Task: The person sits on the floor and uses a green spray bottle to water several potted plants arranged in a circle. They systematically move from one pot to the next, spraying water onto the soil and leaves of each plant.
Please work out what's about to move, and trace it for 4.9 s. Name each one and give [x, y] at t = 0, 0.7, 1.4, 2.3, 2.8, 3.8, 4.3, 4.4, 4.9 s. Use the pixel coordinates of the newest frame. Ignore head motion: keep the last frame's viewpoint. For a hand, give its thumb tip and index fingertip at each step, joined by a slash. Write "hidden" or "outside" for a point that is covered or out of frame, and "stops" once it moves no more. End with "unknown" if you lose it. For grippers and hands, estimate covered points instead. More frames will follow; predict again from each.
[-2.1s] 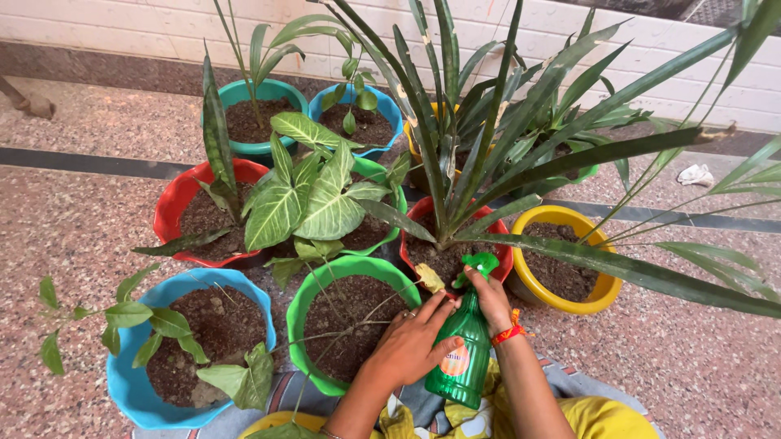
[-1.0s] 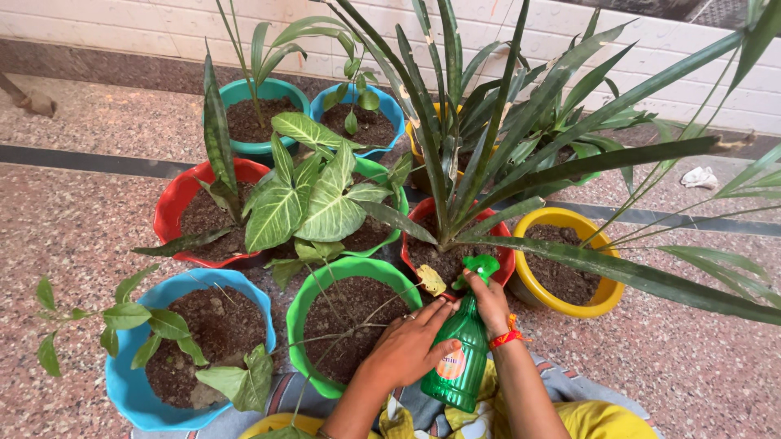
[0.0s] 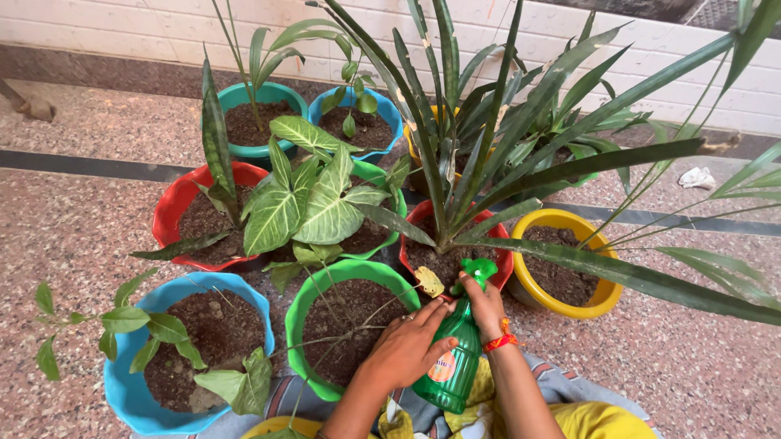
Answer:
green plastic spray bottle: [456, 344] [518, 336] [532, 331] [535, 328] [539, 323] [547, 200] [553, 206] [552, 206] [543, 205]
left hand: [454, 342]/[446, 302] [472, 350]/[454, 305] [509, 386]/[509, 329] [508, 381]/[508, 325] [515, 368]/[517, 323] [548, 264]/[537, 246] [553, 255]/[531, 227] [553, 257]/[533, 225] [543, 256]/[523, 233]
right hand: [464, 275]/[458, 282] [544, 272]/[542, 272] [558, 272]/[550, 275] [562, 270]/[553, 277] [558, 259]/[544, 263] [542, 165]/[539, 168] [550, 169]/[545, 174] [549, 169]/[543, 173] [546, 162]/[543, 167]

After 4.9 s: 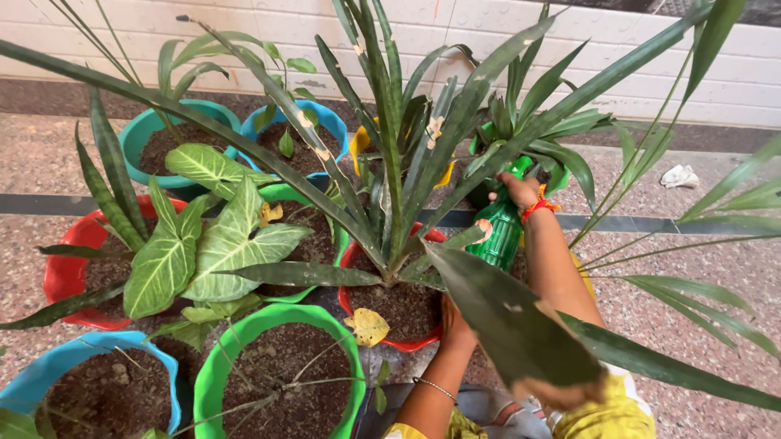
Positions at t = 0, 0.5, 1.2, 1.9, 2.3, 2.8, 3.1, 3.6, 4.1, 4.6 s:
green plastic spray bottle: [502, 222] [503, 221] [508, 213] [473, 216] [467, 219] [466, 221] [474, 222] [464, 218] [465, 218] [512, 245]
left hand: [493, 289]/[472, 262] [501, 291]/[479, 264] [502, 277]/[460, 240] [489, 279]/[440, 254] [492, 285]/[444, 256] [485, 280]/[445, 256] [494, 284]/[460, 254] [487, 279]/[445, 259] [487, 278]/[443, 258] [518, 318]/[476, 276]
right hand: [501, 175]/[500, 180] [503, 173]/[506, 178] [522, 166]/[519, 168] [473, 168]/[465, 171] [463, 171]/[458, 174] [462, 174]/[451, 178] [473, 179]/[465, 185] [456, 173]/[450, 175] [458, 173]/[452, 175] [544, 181]/[525, 187]

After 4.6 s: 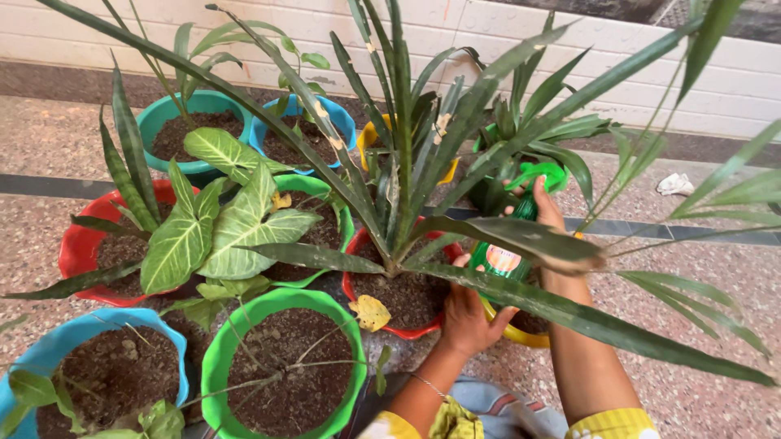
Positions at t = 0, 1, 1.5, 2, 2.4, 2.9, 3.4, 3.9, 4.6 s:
green plastic spray bottle: [510, 240] [437, 354] [412, 343] [406, 348] stops
left hand: [514, 309]/[475, 267] outside/[426, 369] [415, 393]/[395, 317] [405, 385]/[389, 319] stops
right hand: [544, 180]/[525, 186] [467, 290]/[449, 285] [444, 286]/[434, 268] [437, 291]/[417, 281] [421, 300]/[410, 285] stops

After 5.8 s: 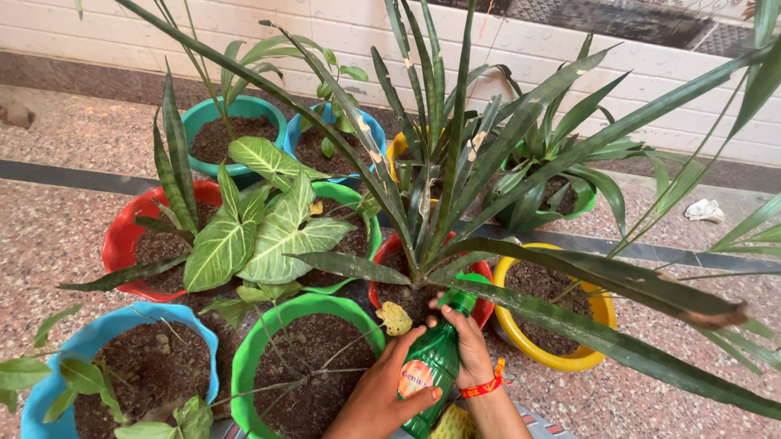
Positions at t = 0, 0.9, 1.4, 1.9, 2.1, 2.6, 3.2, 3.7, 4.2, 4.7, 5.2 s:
green plastic spray bottle: [434, 354] [433, 354] [432, 358] [425, 387] [396, 406] [350, 380] [398, 338] [404, 346] [404, 351] [405, 346] [403, 345]
left hand: [437, 393]/[421, 329] [437, 394]/[420, 327] [436, 398]/[420, 330] [421, 435]/[421, 351] outside/[400, 363] [360, 426]/[381, 389] [381, 361]/[390, 344] [396, 361]/[400, 345] [405, 364]/[409, 349] [400, 359]/[405, 346] [395, 358]/[401, 343]
right hand: [446, 308]/[439, 295] [447, 307]/[441, 300] [449, 310]/[443, 296] [449, 342]/[453, 315] [425, 366]/[439, 334] [309, 354]/[326, 291] [333, 370]/[306, 341] [330, 383]/[329, 345] [305, 389]/[329, 343] [311, 383]/[337, 344] [310, 375]/[329, 336]

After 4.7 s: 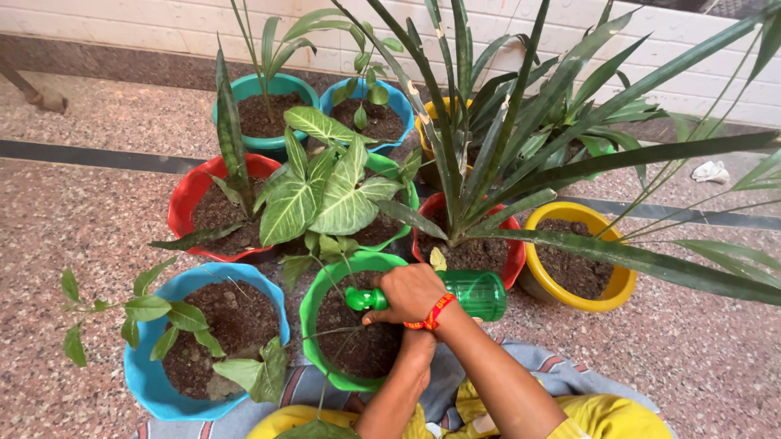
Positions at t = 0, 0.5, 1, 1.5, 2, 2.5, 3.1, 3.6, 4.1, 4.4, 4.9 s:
green plastic spray bottle: [447, 294] [445, 293] [445, 294] [452, 295] [453, 297] [461, 305] [450, 320] [452, 319] [450, 322] [448, 314] [434, 323]
left hand: [443, 306]/[444, 296] [437, 305]/[439, 295] [439, 306]/[435, 293] [445, 311]/[441, 296] [446, 310]/[443, 296] [459, 316]/[448, 295] [456, 316]/[454, 296] [461, 309]/[430, 289] [454, 311]/[416, 283] [465, 315]/[407, 279] [432, 284]/[391, 245]
right hand: [367, 326]/[385, 294] [366, 319]/[378, 287] [365, 317]/[376, 283] [377, 322]/[392, 297] [377, 321]/[391, 295] [376, 314]/[393, 274] [392, 307]/[401, 273] [394, 320]/[377, 276] [389, 311]/[386, 272] [395, 316]/[393, 279] [397, 254]/[400, 250]

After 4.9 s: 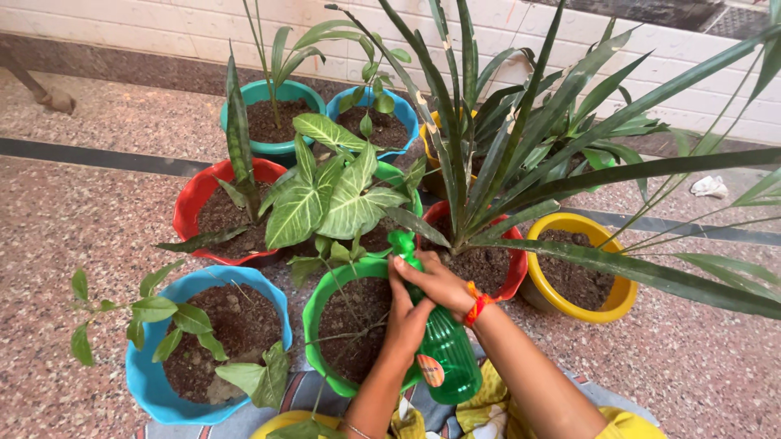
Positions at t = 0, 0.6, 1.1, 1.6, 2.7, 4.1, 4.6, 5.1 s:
green plastic spray bottle: [437, 332] [413, 312] [408, 307] [408, 302] [408, 304] stops
left hand: [436, 292]/[395, 252] [409, 267]/[401, 258] [391, 255]/[404, 254] [381, 252]/[390, 254] [394, 253]/[401, 260] [408, 259]/[396, 252] [404, 257]/[397, 253] [396, 255]/[387, 254]
right hand: [402, 262]/[404, 258] [407, 249]/[398, 237] [406, 274]/[396, 247] [393, 268]/[387, 232] [394, 272]/[386, 245] stops

